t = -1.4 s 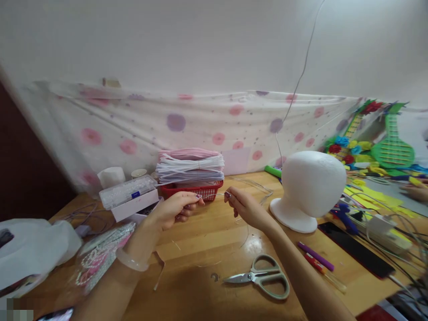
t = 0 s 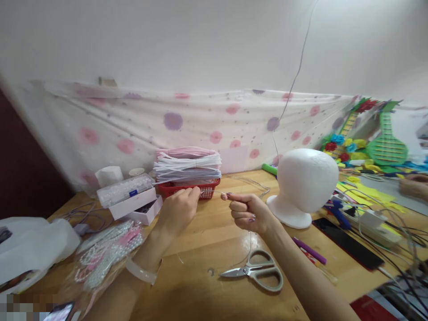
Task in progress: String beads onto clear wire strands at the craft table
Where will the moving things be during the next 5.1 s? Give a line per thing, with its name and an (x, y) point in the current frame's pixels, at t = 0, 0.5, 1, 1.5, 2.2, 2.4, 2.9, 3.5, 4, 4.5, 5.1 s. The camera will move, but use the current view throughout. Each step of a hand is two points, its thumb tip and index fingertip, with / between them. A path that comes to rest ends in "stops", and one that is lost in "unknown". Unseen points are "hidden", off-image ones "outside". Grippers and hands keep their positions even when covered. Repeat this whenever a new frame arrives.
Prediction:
thin silvery wire strand: (214, 192) (217, 193) (220, 186) (217, 187) (218, 189) (220, 186) (222, 186) (221, 184) (223, 183) (226, 184) (223, 196)
left hand: (193, 197)/(196, 202) (197, 195)/(198, 206) (200, 196)/(203, 202) (181, 198)/(179, 197) (179, 203)/(188, 197) (184, 210)/(192, 200) (183, 208)/(188, 205) (176, 213)/(182, 191) (178, 212)/(181, 191) (194, 200)/(195, 199) (226, 194)/(222, 202)
right hand: (227, 196)/(229, 198) (233, 199)/(230, 206) (237, 192)/(228, 188) (238, 200)/(229, 197) (241, 203)/(233, 198) (243, 202)/(234, 196) (244, 202)/(238, 200) (246, 201)/(239, 201) (246, 201)/(240, 199) (248, 198)/(241, 197) (233, 200)/(227, 198)

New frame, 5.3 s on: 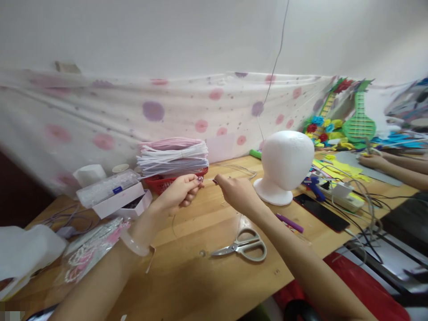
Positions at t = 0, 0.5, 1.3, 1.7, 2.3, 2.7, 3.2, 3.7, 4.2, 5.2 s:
thin silvery wire strand: (209, 180) (206, 178) (204, 184) (209, 177) (207, 172) (210, 165) (209, 163) (208, 161) (202, 176) (201, 165)
left hand: (203, 179)/(199, 185) (199, 179)/(198, 185) (193, 184)/(192, 191) (193, 183)/(187, 190) (184, 182)/(179, 190) (176, 185)/(173, 195) (156, 182)/(157, 188) (163, 181)/(168, 200) (184, 191)/(184, 205) (180, 174)/(172, 191)
right hand: (225, 185)/(217, 183) (218, 180)/(214, 181) (220, 182)/(209, 182) (229, 178)/(217, 175) (221, 171)/(215, 163) (230, 167)/(223, 168) (228, 171)/(224, 170) (230, 168)/(224, 168) (217, 179)/(213, 182) (221, 164)/(216, 165)

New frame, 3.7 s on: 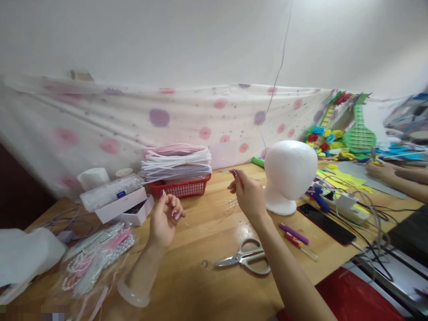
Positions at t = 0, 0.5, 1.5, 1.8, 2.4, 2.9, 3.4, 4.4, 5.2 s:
thin silvery wire strand: (214, 169) (206, 183) (206, 172) (207, 173) (206, 168) (198, 188) (200, 198) (204, 203) (205, 196)
left hand: (169, 188)/(172, 207) (189, 198)/(188, 213) (186, 181)/(177, 198) (189, 182)/(188, 199) (195, 176)/(188, 193) (201, 193)/(200, 200) (200, 199)/(201, 206) (200, 223)/(199, 234) (206, 234)/(209, 226)
right hand: (235, 177)/(229, 176) (221, 187)/(217, 189) (225, 172)/(220, 172) (225, 173)/(218, 172) (219, 165)/(210, 165) (203, 184)/(190, 181) (205, 195)/(198, 198) (213, 183)/(209, 191) (216, 181)/(212, 186)

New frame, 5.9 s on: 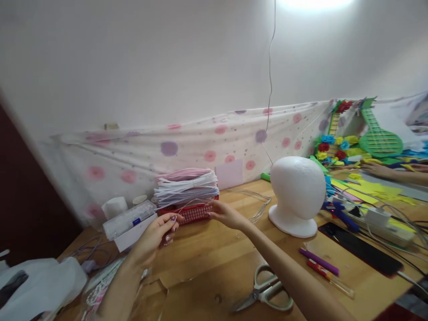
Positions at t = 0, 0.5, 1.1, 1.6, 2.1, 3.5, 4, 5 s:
thin silvery wire strand: (197, 201) (207, 208) (219, 202) (211, 202) (218, 203) (215, 223) (200, 235) (199, 232)
left hand: (180, 220)/(181, 220) (194, 224)/(189, 227) (206, 213)/(212, 220) (204, 206)/(206, 211) (201, 207)/(202, 213) (203, 225)/(211, 232) (185, 242)/(193, 248) (177, 250)/(186, 253)
right hand: (205, 213)/(204, 209) (218, 206)/(211, 207) (225, 201)/(221, 202) (224, 203)/(214, 202) (238, 201)/(223, 204) (223, 221)/(229, 230) (209, 230)/(212, 236) (213, 229)/(215, 231)

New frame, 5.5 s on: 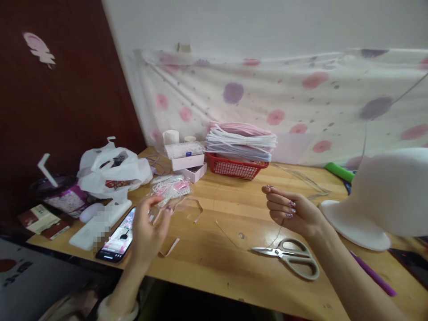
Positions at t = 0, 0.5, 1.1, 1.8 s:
thin silvery wire strand: (254, 183) (250, 182) (249, 188) (264, 188)
left hand: (165, 207)/(161, 200) (145, 225)/(132, 202) (216, 201)/(218, 176) (194, 200)/(196, 192)
right hand: (267, 192)/(273, 192) (264, 190)/(271, 191) (264, 196)/(264, 200) (288, 205)/(292, 210)

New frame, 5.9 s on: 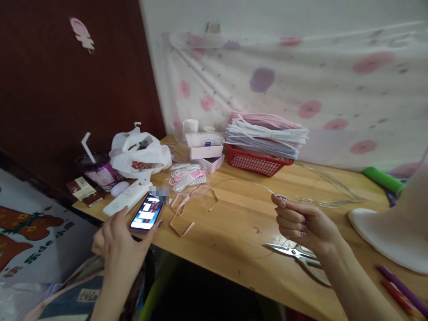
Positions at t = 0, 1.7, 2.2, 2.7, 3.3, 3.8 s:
thin silvery wire strand: (264, 187) (262, 204) (261, 208) (261, 210) (259, 212) (257, 213)
left hand: (155, 219)/(136, 201) (155, 224)/(145, 204) unknown
right hand: (283, 202)/(286, 207) (300, 216)/(309, 234) (300, 220)/(303, 236) (296, 218)/(301, 235) (296, 221)/(300, 238) (296, 221)/(299, 239)

